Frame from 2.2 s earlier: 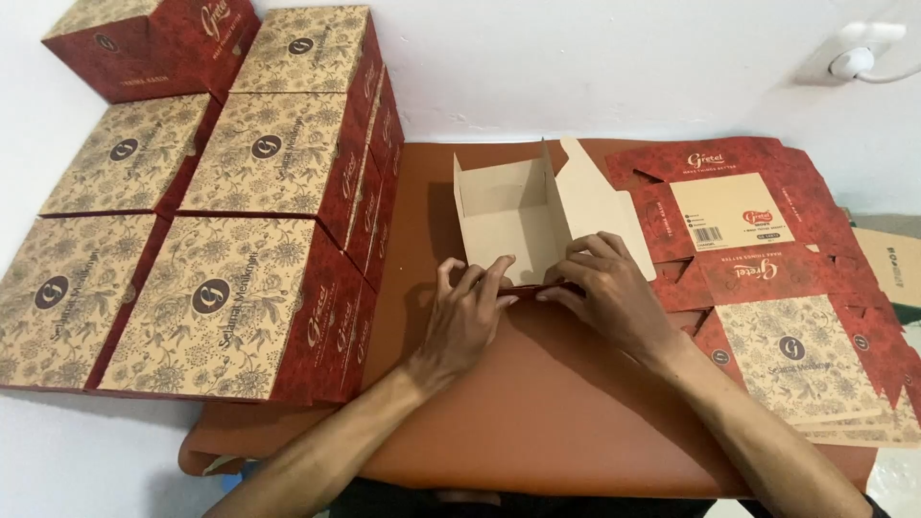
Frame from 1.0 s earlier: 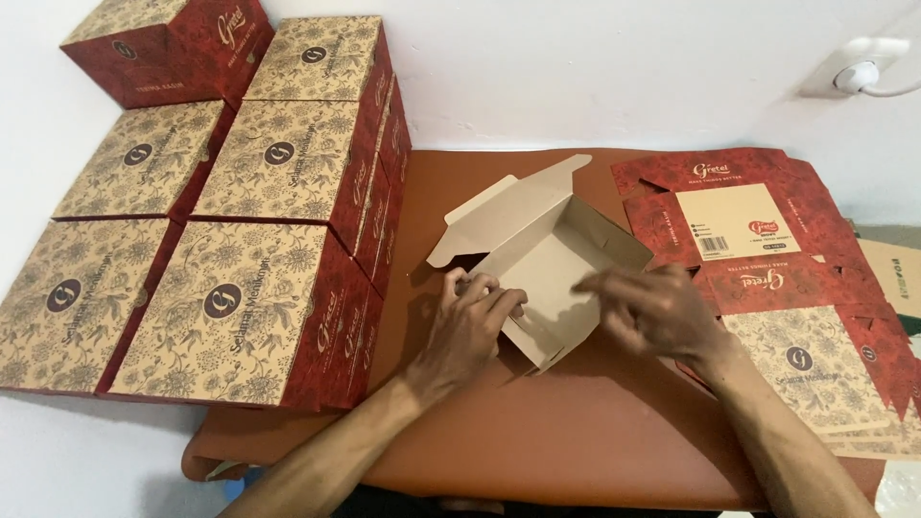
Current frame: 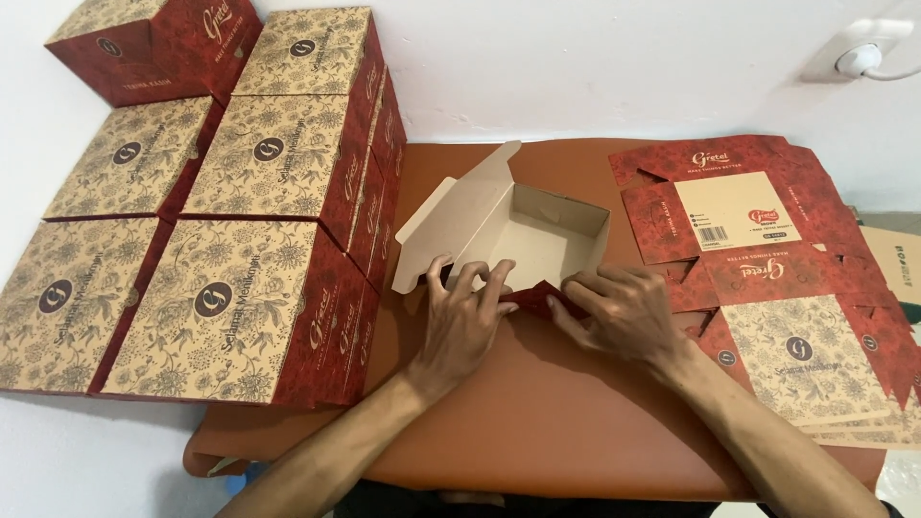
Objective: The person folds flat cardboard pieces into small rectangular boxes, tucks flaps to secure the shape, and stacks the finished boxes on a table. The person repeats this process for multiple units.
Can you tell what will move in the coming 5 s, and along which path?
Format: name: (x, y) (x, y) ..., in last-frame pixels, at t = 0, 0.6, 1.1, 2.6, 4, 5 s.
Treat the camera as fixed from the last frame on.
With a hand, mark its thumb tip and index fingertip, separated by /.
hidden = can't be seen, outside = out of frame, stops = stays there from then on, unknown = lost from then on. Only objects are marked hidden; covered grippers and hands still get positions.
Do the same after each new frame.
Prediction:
red and tan floral cardboard box: (530, 249) (533, 249) (532, 246) (521, 230) (525, 235) (521, 243)
left hand: (514, 302)/(512, 262) (512, 306)/(515, 250) (515, 304)/(515, 248) (500, 278)/(491, 276) (508, 288)/(524, 261) (512, 293)/(509, 290)
right hand: (553, 295)/(575, 303) (559, 295)/(577, 306) (549, 286)/(546, 267) (558, 282)/(576, 274) (538, 296)/(540, 273) (535, 296)/(534, 291)

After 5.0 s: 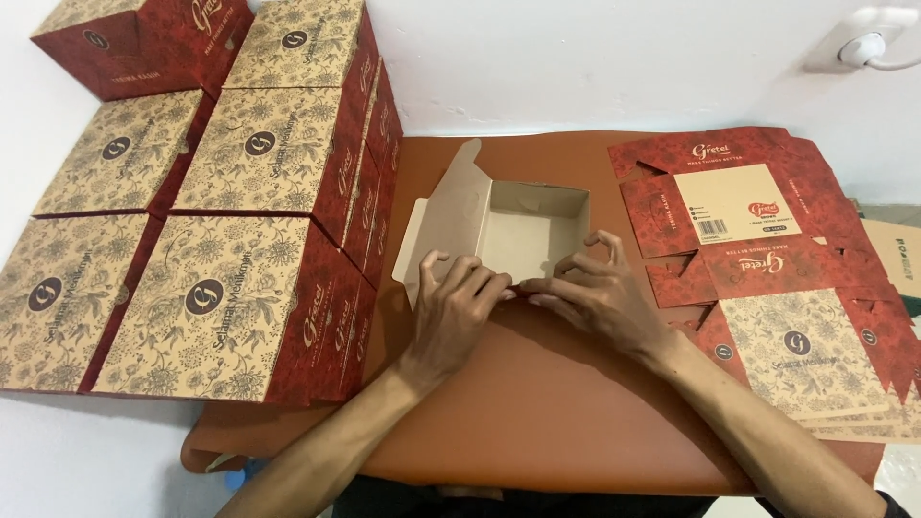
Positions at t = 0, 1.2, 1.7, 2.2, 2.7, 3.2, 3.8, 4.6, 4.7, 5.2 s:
red and tan floral cardboard box: (518, 237) (539, 267) (546, 289) (523, 267) (530, 260) (530, 256) (535, 242) (538, 240) (541, 242) (539, 250)
left hand: (509, 288)/(507, 285) (451, 288)/(481, 263) (460, 265)/(440, 221) (452, 256)/(446, 222) (461, 265)/(460, 224) (472, 281)/(471, 218) (497, 279)/(506, 250) (500, 315)/(503, 272) (507, 337)/(514, 297) unknown
right hand: (533, 292)/(532, 286) (600, 224)/(613, 184) (627, 222)/(615, 194) (612, 227)/(616, 213) (601, 246)/(608, 201) (587, 264)/(588, 233) (553, 283)/(541, 261) (541, 298)/(538, 267) (541, 297)/(542, 268) (543, 296)/(546, 264)

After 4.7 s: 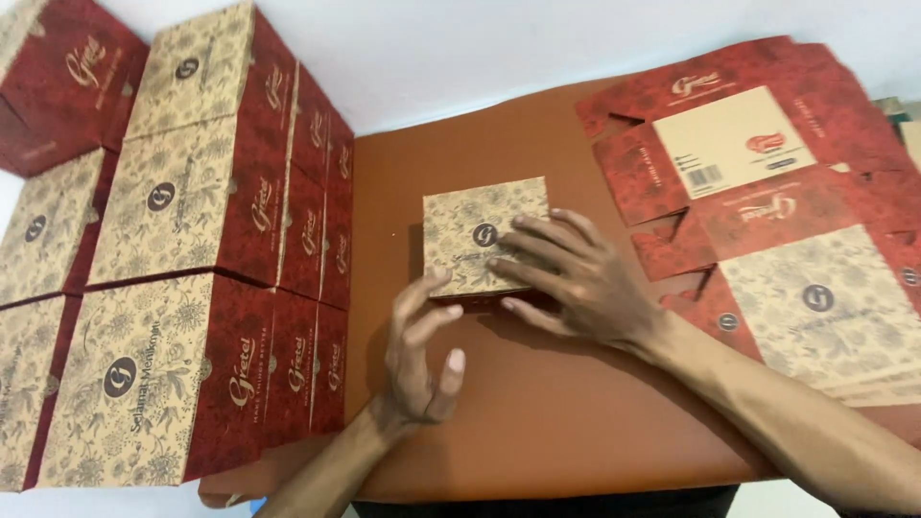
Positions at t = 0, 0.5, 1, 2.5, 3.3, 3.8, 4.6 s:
red and tan floral cardboard box: (488, 240) (486, 233) (491, 233) (522, 180) (60, 132) (33, 171) (11, 183)
right hand: (497, 302)/(493, 269) (498, 300)/(496, 265) (501, 300)/(497, 265) (523, 256)/(517, 177) outside outside (635, 252)/(675, 167)

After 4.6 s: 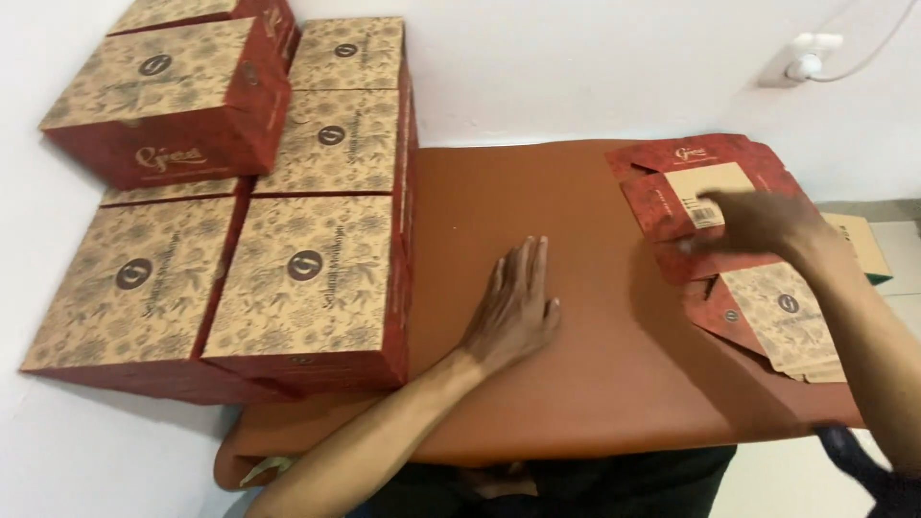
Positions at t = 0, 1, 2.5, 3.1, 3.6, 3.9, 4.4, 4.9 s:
red and tan floral cardboard box blank: (748, 252) (752, 249) (570, 235) stops
left hand: (556, 302)/(542, 240) (561, 301)/(548, 241) (537, 274)/(530, 236) (504, 273)/(518, 242) (560, 292)/(550, 256) (525, 278)/(496, 244) (548, 269)/(549, 233) (523, 274)/(533, 262)
right hand: (681, 246)/(703, 193) (703, 237)/(707, 242) (642, 196)/(606, 223) (619, 234)/(659, 178) (599, 269)/(584, 260) (606, 283)/(594, 268) (597, 293)/(587, 277) (578, 289)/(555, 280)

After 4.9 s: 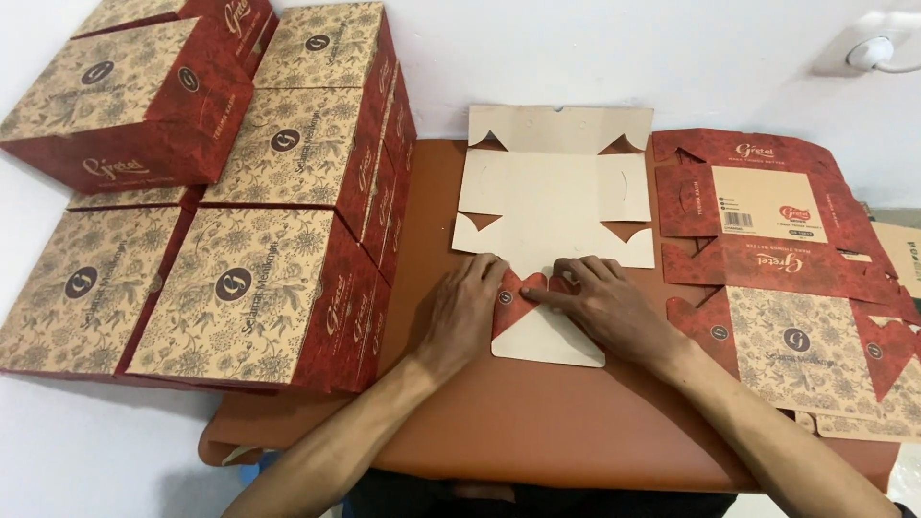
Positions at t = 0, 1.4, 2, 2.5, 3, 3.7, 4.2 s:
left hand: (493, 289)/(505, 277) (522, 316)/(535, 282) (530, 374)/(519, 321) (527, 342)/(517, 316) (530, 351)/(509, 303) (548, 368)/(523, 297) (522, 291)/(488, 263)
right hand: (557, 307)/(534, 294) (569, 307)/(567, 291) (551, 375)/(588, 338) (558, 346)/(592, 330) (559, 351)/(595, 334) (541, 348)/(585, 330) (605, 260)/(629, 226)

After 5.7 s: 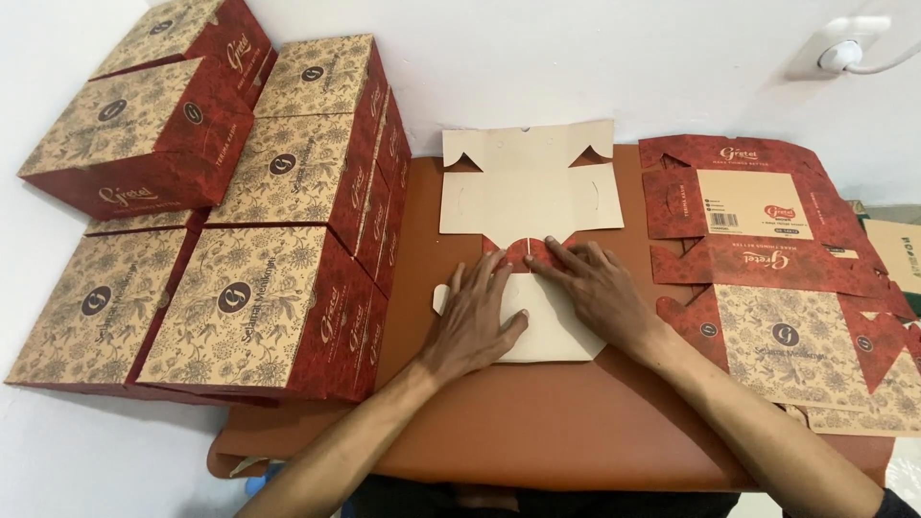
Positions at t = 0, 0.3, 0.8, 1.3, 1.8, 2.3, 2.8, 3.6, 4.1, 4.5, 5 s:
red and tan floral cardboard box blank: (530, 248) (531, 248) (530, 246) (530, 245) (543, 233) (563, 246) (570, 238) (569, 237) (539, 244) (540, 242) (532, 244)
left hand: (525, 317)/(513, 267) (527, 320)/(516, 268) (528, 308)/(520, 265) (541, 353)/(532, 348) (520, 303)/(499, 279) (505, 295)/(426, 219) (512, 301)/(434, 220) (506, 271)/(479, 266) (481, 281)/(490, 252) (503, 282)/(497, 244) (510, 297)/(492, 252)
right hand: (572, 273)/(531, 264) (569, 276)/(532, 264) (549, 280)/(526, 261) (597, 255)/(598, 231) (590, 276)/(587, 269) (638, 247)/(668, 233) (652, 230)/(672, 207) (658, 217)/(675, 194) (590, 239)/(588, 226) (583, 239)/(587, 215) (577, 260)/(573, 245)

